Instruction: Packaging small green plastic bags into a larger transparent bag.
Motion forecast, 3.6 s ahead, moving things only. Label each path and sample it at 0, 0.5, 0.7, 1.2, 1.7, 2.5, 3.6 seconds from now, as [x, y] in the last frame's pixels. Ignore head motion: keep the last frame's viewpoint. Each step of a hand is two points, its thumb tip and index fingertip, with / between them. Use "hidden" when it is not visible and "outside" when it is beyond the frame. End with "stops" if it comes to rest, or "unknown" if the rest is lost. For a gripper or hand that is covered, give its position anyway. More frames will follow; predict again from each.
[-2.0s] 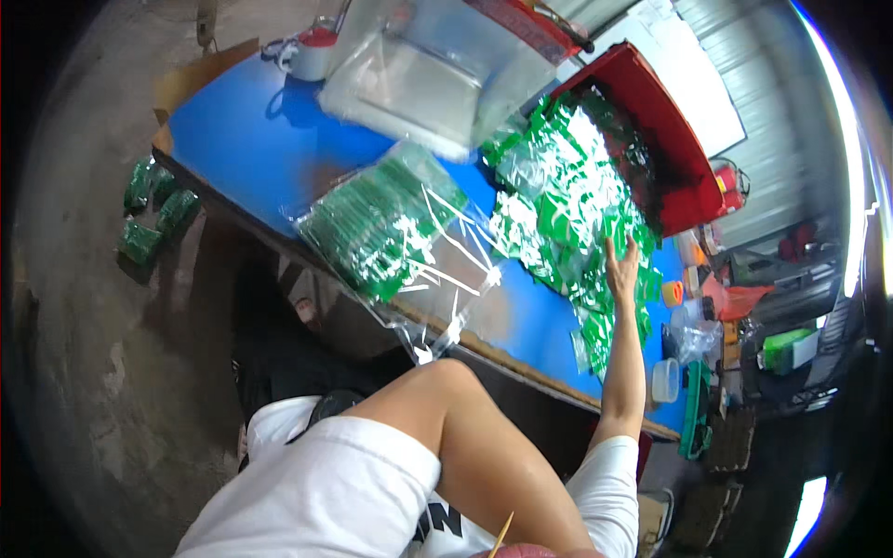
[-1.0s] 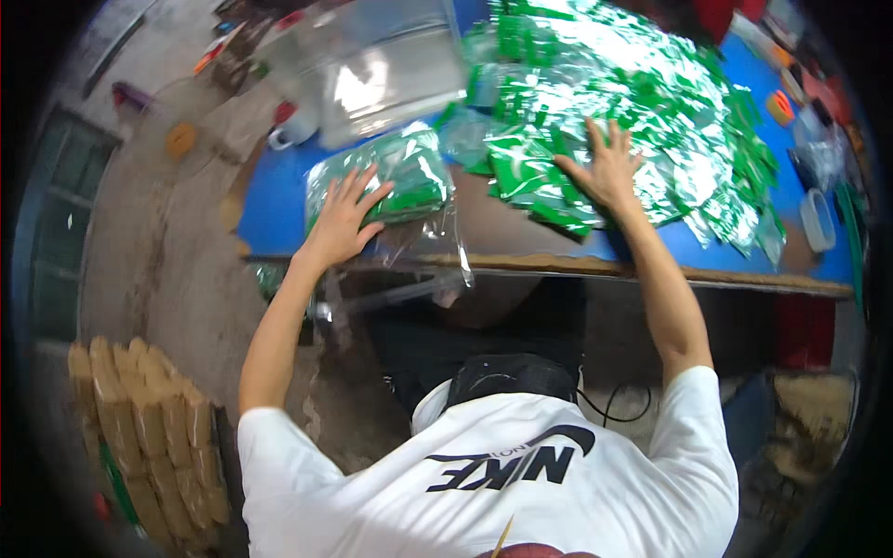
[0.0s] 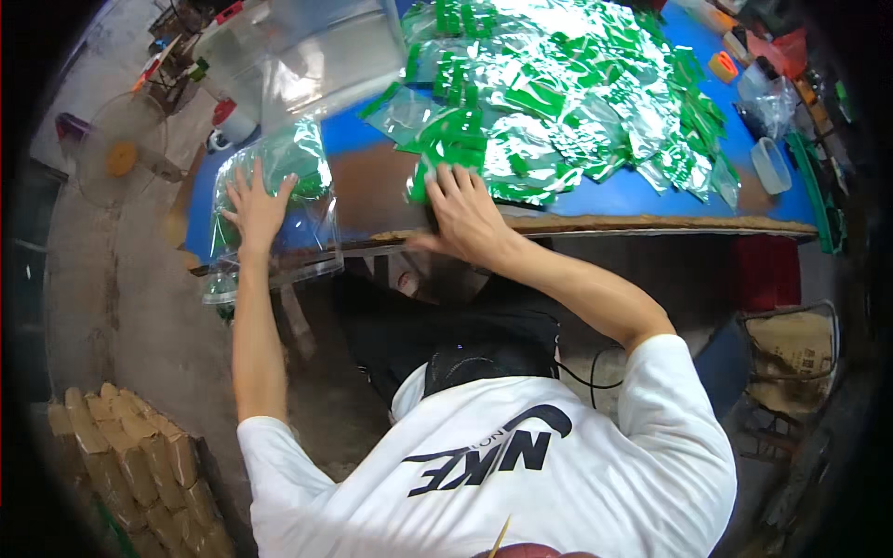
stack of small green plastic bags: [449, 156] [356, 241] [395, 250] [394, 255] [379, 272] [382, 260] [396, 260]
left hand: [291, 180]/[255, 157] [374, 252]/[376, 240] [400, 271]/[395, 262] [374, 283]/[381, 262] [392, 291]/[376, 270] [387, 284]/[386, 263] [410, 277]/[408, 258]
right hand: [420, 223]/[440, 174] [399, 218]/[403, 211] [433, 203]/[443, 148] [386, 196]/[386, 212] [436, 250]/[432, 216] [380, 204]/[418, 155] [469, 248]/[439, 210]

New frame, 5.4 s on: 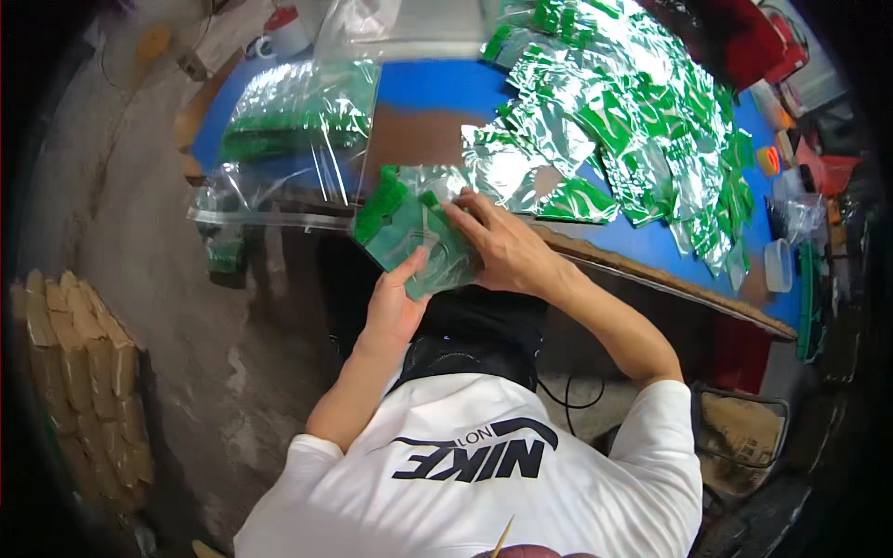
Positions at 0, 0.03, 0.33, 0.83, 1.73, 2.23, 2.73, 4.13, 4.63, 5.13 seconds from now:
stack of small green plastic bags: [414, 234] [413, 237] [412, 230] [424, 241] [430, 230] [413, 238] [445, 226] [377, 263] [400, 235] [342, 259]
left hand: [417, 253]/[421, 237] [415, 252]/[419, 237] [409, 250]/[412, 234] [419, 268]/[423, 244] [427, 255]/[428, 232] [414, 270]/[415, 240] [440, 254]/[445, 229] [377, 294]/[367, 246] [384, 276]/[378, 223] [345, 298]/[324, 253]
right hand: [463, 266]/[451, 198] [465, 276]/[448, 205] [473, 261]/[481, 192] [562, 257]/[568, 220] [497, 232]/[484, 193] [504, 175]/[523, 133] [513, 220]/[505, 218] [502, 163]/[500, 167] [483, 167]/[467, 182] [497, 213]/[480, 190]

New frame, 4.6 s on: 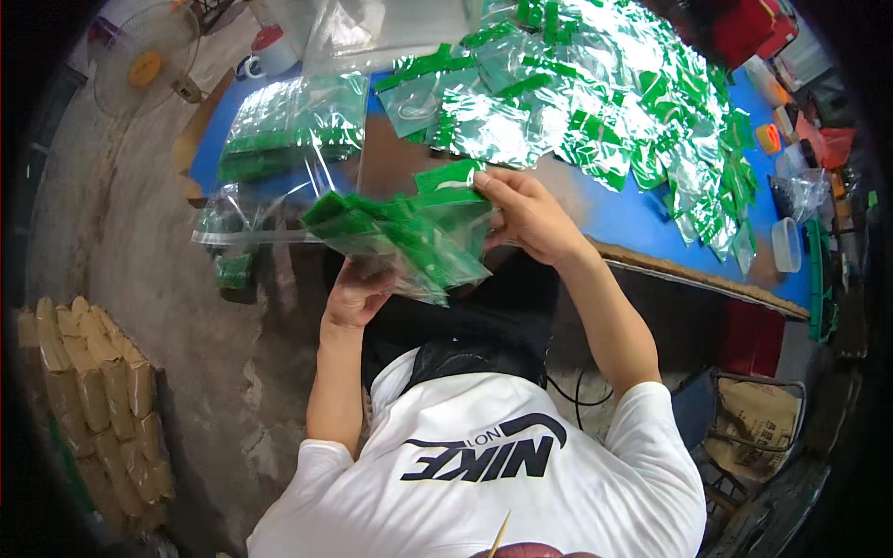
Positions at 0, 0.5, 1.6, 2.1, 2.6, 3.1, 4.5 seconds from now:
stack of small green plastic bags: [405, 240] [348, 266] [400, 235] [398, 234] [380, 225] [408, 230] [390, 233]
left hand: [391, 281]/[383, 228] [352, 304]/[331, 260] [394, 266]/[395, 241] [394, 271]/[394, 242] [385, 260]/[381, 235] [412, 261]/[412, 237] [382, 267]/[387, 244]
right hand: [485, 170]/[470, 185] [501, 216]/[484, 193] [465, 185]/[469, 131] [428, 139]/[432, 103] [453, 151]/[449, 117] [481, 228]/[470, 179] [478, 223]/[490, 166]

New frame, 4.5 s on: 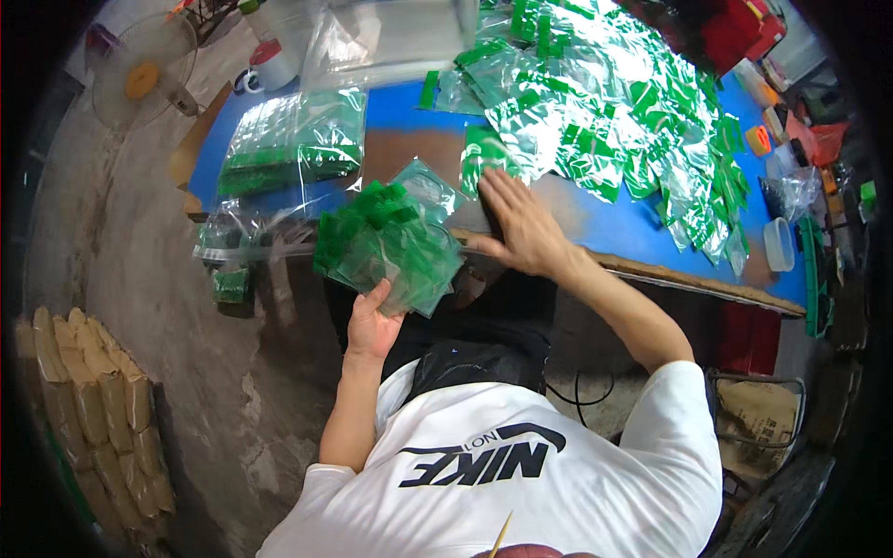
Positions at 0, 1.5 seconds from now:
right hand: [476, 236]/[487, 180] [480, 233]/[457, 199]

